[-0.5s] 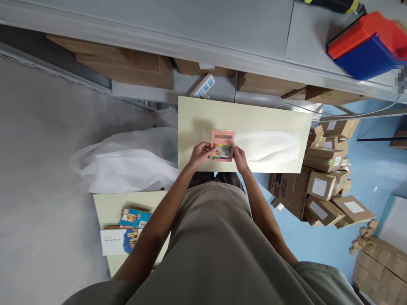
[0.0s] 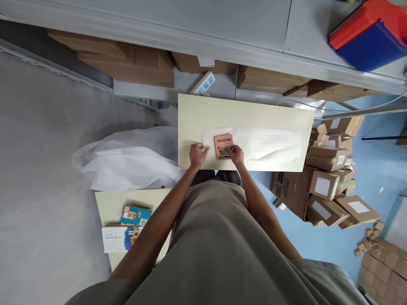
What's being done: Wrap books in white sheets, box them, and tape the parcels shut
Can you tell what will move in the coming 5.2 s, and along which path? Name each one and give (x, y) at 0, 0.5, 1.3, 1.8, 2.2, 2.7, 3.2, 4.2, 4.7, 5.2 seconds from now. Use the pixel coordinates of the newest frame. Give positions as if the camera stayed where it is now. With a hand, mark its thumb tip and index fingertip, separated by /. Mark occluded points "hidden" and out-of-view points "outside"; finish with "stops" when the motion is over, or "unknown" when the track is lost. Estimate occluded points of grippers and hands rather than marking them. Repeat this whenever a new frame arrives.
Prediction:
long white wrapping sheet: (252, 146) (251, 147) (256, 146) (256, 147) (259, 147) (265, 150) (252, 139) (245, 139) (238, 140) (247, 139)
small pink book: (224, 147) (224, 146) (224, 143) (223, 143) (227, 140) (240, 145) (224, 142) (226, 137) (219, 137) (236, 136)
left hand: (207, 147)/(204, 147) (205, 146)/(204, 148) (223, 144)/(224, 146) (215, 145)/(214, 143) (223, 145)/(220, 146) (236, 148)/(237, 146) (219, 145)/(219, 145) (227, 145)/(228, 140) (214, 148)/(212, 146) (241, 147)/(238, 142)
right hand: (228, 148)/(230, 151) (229, 149)/(230, 148) (230, 148)/(230, 144) (229, 151)/(231, 145) (227, 150)/(225, 150) (242, 156)/(243, 152) (230, 152)/(230, 141) (235, 152)/(233, 147) (223, 156)/(223, 146) (242, 158)/(241, 151)

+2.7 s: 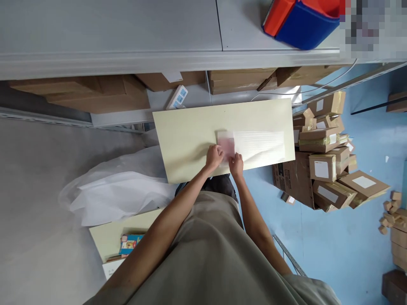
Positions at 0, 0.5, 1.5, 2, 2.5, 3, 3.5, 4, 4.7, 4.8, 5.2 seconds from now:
long white wrapping sheet: (251, 147) (235, 139) (229, 141) (221, 143) (230, 140) (230, 140) (240, 136) (241, 139) (190, 134) (176, 132) (170, 131)
small pink book: (226, 147) (209, 148) (210, 143) (203, 144) (219, 140) (221, 140) hidden hidden hidden hidden hidden
left hand: (223, 151)/(223, 149) (205, 152)/(205, 152) (213, 150)/(212, 145) (200, 156)/(198, 155) (227, 149)/(223, 145) (216, 152)/(212, 147) (234, 144)/(231, 141) (234, 143)/(234, 139) (187, 145)/(184, 139) (176, 145)/(171, 138) (169, 144)/(164, 135)
right hand: (231, 158)/(231, 154) (218, 156)/(216, 146) (222, 156)/(220, 150) (211, 162)/(210, 153) (229, 160)/(227, 153) (226, 159)/(224, 150) (232, 153)/(230, 147) (251, 145)/(249, 140) (201, 145)/(199, 140) (189, 144)/(187, 139) (183, 141)/(182, 136)

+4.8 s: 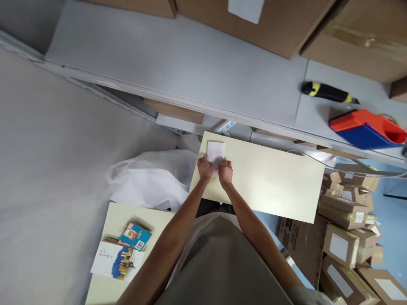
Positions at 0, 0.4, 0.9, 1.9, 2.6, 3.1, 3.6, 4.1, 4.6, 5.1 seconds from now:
left hand: (211, 163)/(210, 156) (206, 160)/(205, 151) (198, 204)/(199, 197) outside outside outside outside outside outside (217, 274)/(211, 249)
right hand: (221, 167)/(221, 161) (217, 161)/(217, 157) (207, 185)/(208, 181) outside outside outside outside outside outside (278, 269)/(273, 250)

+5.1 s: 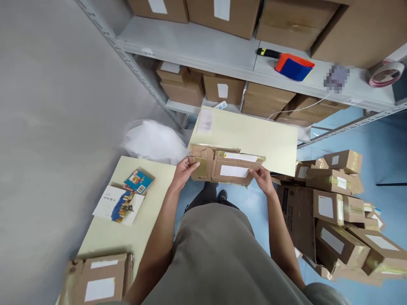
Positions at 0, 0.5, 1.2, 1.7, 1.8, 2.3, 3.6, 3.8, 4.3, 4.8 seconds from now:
cardboard box with white labels: (225, 166) (239, 135) (246, 126) (249, 131) (250, 133) (251, 137) (252, 129) (253, 126) (251, 131) (249, 131)
left hand: (201, 162)/(199, 158) (219, 129)/(219, 128) (228, 122)/(229, 117) (235, 122)/(234, 119) (238, 123)/(238, 121) (239, 126)/(238, 128) (242, 124)/(238, 127) (243, 120)/(240, 124) (238, 126)/(236, 127) (238, 124)/(237, 128)
right hand: (250, 169)/(249, 168) (259, 139)/(257, 142) (260, 132)/(261, 128) (262, 124)/(257, 127) (267, 126)/(261, 130) (270, 138)/(264, 140) (269, 127)/(266, 131) (270, 123)/(265, 131) (269, 129)/(261, 134) (266, 132)/(259, 137)

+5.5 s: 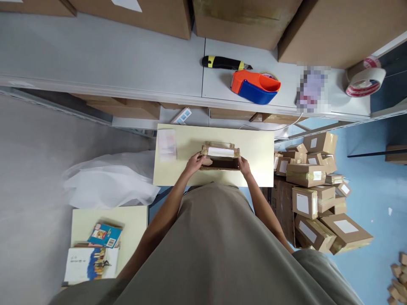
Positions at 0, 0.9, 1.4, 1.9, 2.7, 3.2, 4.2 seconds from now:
left hand: (207, 155)/(206, 155) (215, 175)/(211, 156) (206, 167)/(203, 168) (206, 164)/(203, 163) (206, 158)/(204, 151) (204, 158)/(205, 151) (204, 155)/(208, 150)
right hand: (238, 153)/(235, 160) (236, 150)/(235, 151) (240, 147)/(240, 149) (239, 153)/(236, 149) (236, 160)/(236, 154) (237, 159)/(238, 159) (240, 152)/(241, 148)

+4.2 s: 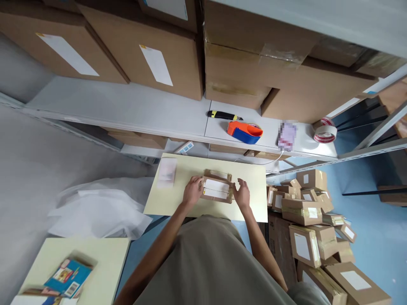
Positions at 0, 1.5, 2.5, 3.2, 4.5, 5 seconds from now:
cardboard box with white labels: (217, 186) (197, 185) (197, 185) (209, 185) (229, 185) (231, 186)
orange and blue tape dispenser: (245, 132) (210, 191) (211, 213) (226, 194) (241, 196) (268, 201)
left hand: (201, 184)/(205, 179) (195, 203)/(199, 199) (183, 191)/(186, 195) (200, 183)/(202, 185) (212, 185)/(211, 185) (210, 184)/(209, 185)
right hand: (234, 182)/(236, 179) (201, 200)/(207, 197) (202, 215)/(215, 219) (215, 195)/(229, 201) (235, 195)/(244, 198) (265, 201)/(276, 206)

